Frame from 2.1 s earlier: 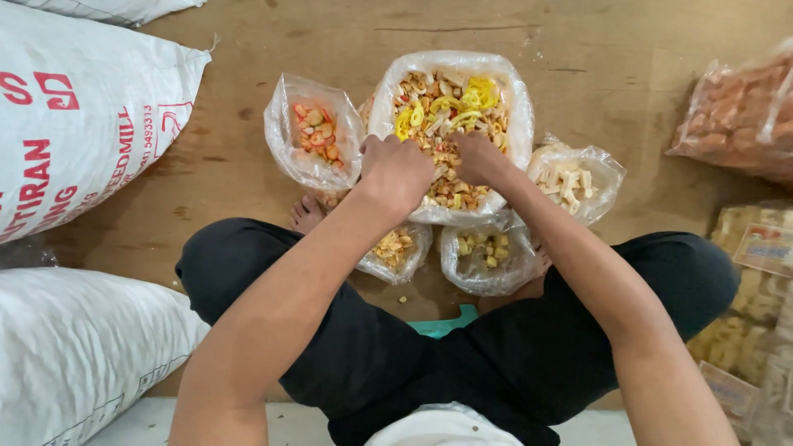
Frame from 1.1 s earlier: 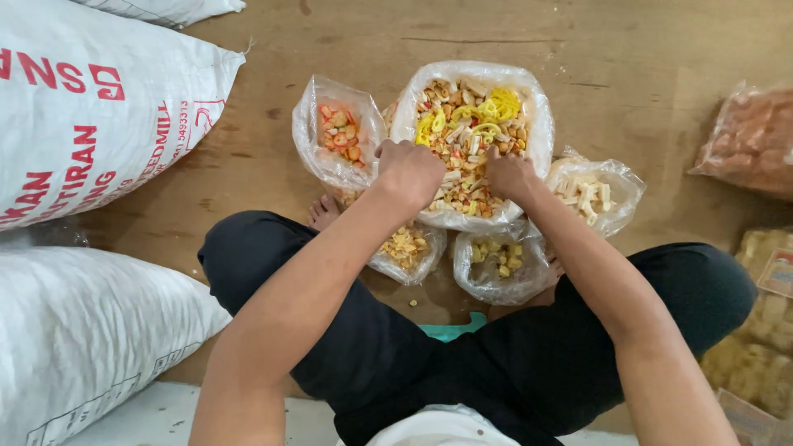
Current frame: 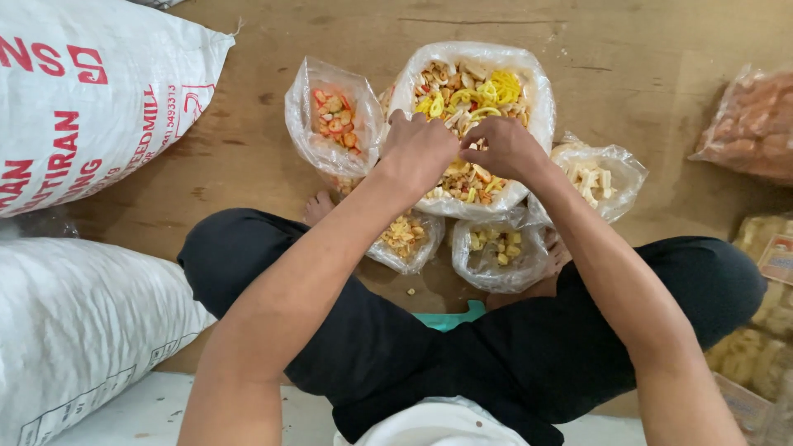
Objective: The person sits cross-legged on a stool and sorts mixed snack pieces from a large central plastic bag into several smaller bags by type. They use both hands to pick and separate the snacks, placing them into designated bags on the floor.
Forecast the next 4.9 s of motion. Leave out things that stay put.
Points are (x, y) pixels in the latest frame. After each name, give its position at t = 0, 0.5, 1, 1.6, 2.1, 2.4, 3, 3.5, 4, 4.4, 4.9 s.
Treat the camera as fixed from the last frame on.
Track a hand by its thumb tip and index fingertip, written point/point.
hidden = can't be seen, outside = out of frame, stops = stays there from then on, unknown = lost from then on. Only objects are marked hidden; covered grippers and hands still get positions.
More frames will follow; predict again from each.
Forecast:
left hand: (426, 154)/(437, 156) (463, 168)/(471, 143) (400, 225)/(393, 223) (460, 160)/(469, 147) (410, 197)/(409, 203) (410, 194)/(409, 202) (451, 153)/(457, 150) (413, 178)/(413, 186) (423, 186)/(423, 185) (485, 179)/(476, 175) (416, 222)/(414, 207)
right hand: (463, 157)/(464, 149) (484, 145)/(482, 139) (483, 180)/(465, 167) (476, 155)/(471, 144) (467, 175)/(464, 163) (465, 171)/(469, 167) (475, 145)/(466, 138) (491, 169)/(498, 167) (499, 205)/(502, 204) (495, 178)/(493, 177) (512, 163)/(509, 155)

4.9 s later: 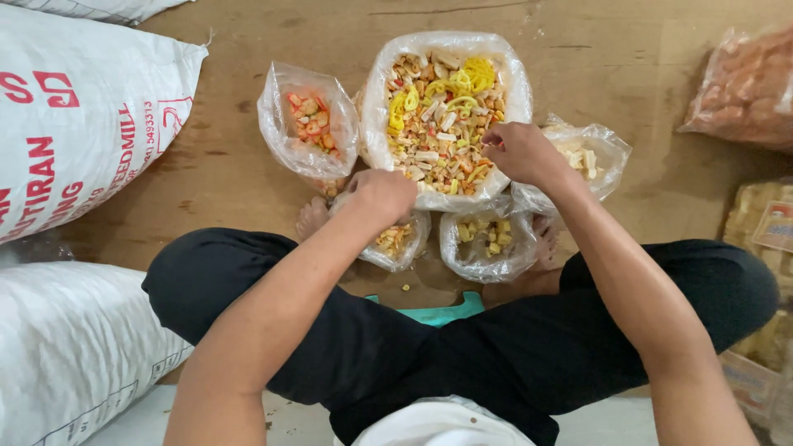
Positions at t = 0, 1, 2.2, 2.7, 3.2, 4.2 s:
left hand: (400, 220)/(397, 205) (392, 196)/(393, 200) (439, 165)/(438, 150) (442, 174)/(433, 163) (394, 217)/(392, 203) (394, 194)/(394, 195)
right hand: (488, 152)/(485, 144) (454, 153)/(458, 138) (452, 154)/(441, 162) (450, 164)/(442, 173) (461, 146)/(459, 145) (487, 126)/(489, 124)

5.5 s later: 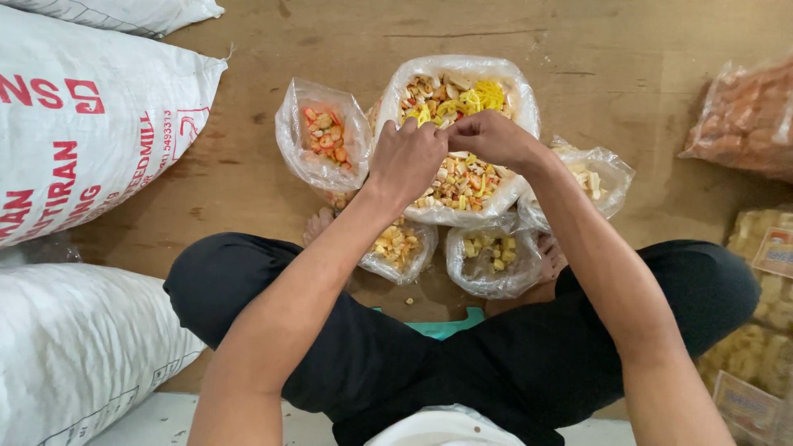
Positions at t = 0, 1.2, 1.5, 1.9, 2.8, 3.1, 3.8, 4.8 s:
flat golden snack chip: hidden (448, 151) (462, 161) (474, 171) hidden hidden hidden hidden
left hand: (425, 156)/(432, 149) (416, 180)/(425, 180) (454, 176)/(461, 157) (473, 191)/(480, 163) (400, 236)/(399, 237) (406, 221)/(404, 226) (401, 213)/(400, 219) (482, 215)/(472, 207)
right hand: (438, 141)/(435, 144) (452, 153)/(453, 146) (475, 162)/(477, 150) (481, 175)/(483, 162) (463, 203)/(455, 192) (502, 144)/(497, 134) (495, 136)/(507, 131) (492, 216)/(493, 199)

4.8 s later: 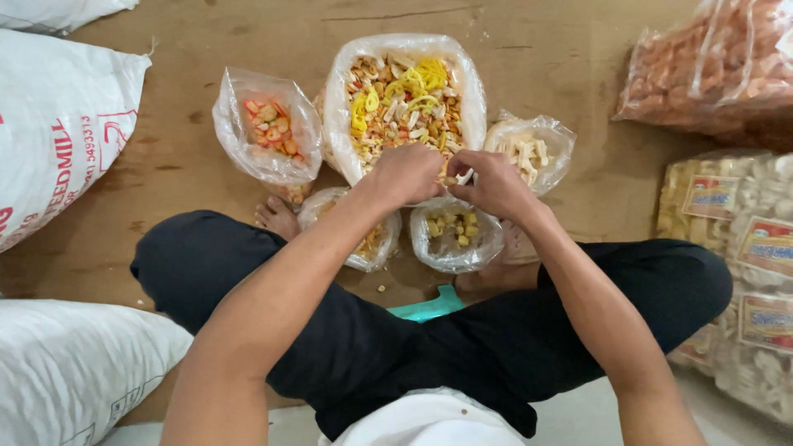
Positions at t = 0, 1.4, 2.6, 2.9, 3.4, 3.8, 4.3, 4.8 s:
pale snack stick: hidden hidden hidden (393, 155) (393, 155) (398, 156) (537, 143) hidden
left hand: (442, 191)/(431, 185) (426, 177)/(411, 173) (383, 169)/(383, 164) (375, 192)/(375, 191) (375, 174)/(374, 173) (385, 172)/(382, 162) (396, 159)/(397, 151) (395, 174)/(389, 164)
right hand: (451, 190)/(450, 174) (451, 157)/(450, 140) (383, 176)/(388, 165) (433, 157)/(433, 144) (401, 161)/(401, 145) (399, 164)/(407, 153) (540, 149)/(542, 154) (449, 157)/(454, 141)

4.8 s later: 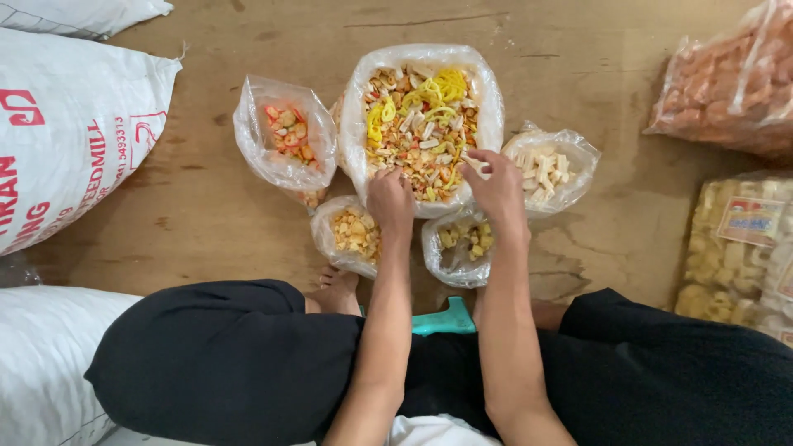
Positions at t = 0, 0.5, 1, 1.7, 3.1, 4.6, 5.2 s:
pale snack stick: (475, 164) (430, 164) (551, 169) hidden hidden hidden hidden
left hand: (406, 183)/(402, 172) (439, 165)/(427, 160) (418, 169)/(414, 166) (407, 167)/(406, 164) (423, 171)/(420, 165) (424, 176)/(420, 171) (423, 177)/(420, 173)
right hand: (459, 170)/(466, 154) (432, 182)/(432, 171) (549, 172)/(559, 164) (443, 167)/(445, 155) (438, 160)/(438, 152) (461, 152)/(472, 133) (481, 144)/(494, 125)

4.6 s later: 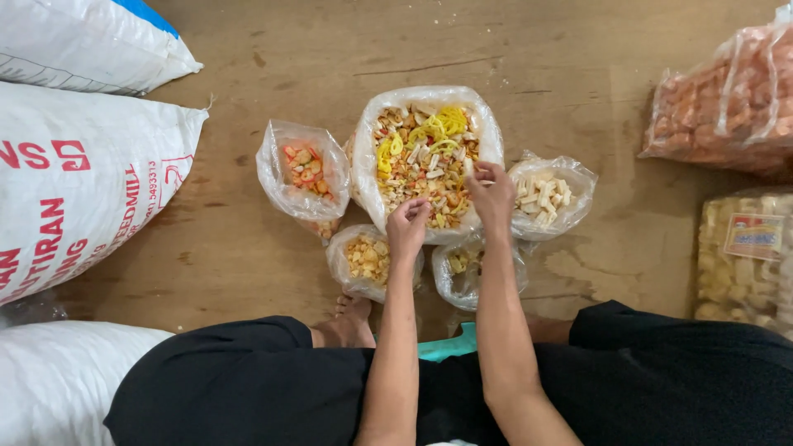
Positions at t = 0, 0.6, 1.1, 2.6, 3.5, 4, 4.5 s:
flat golden snack chip: hidden hidden hidden hidden (450, 174) (411, 197) hidden
left hand: (431, 206)/(428, 202) (431, 207)/(428, 204) (431, 209)/(427, 205) (432, 205)/(429, 201) (425, 199)/(424, 191) (410, 202)/(406, 199) (359, 264)/(358, 265)
right hand: (465, 183)/(474, 166) (483, 176)/(494, 158) (468, 193)/(468, 188) (470, 182)/(477, 178) (450, 176)/(454, 167) (417, 193)/(415, 180) (439, 200)/(435, 183)

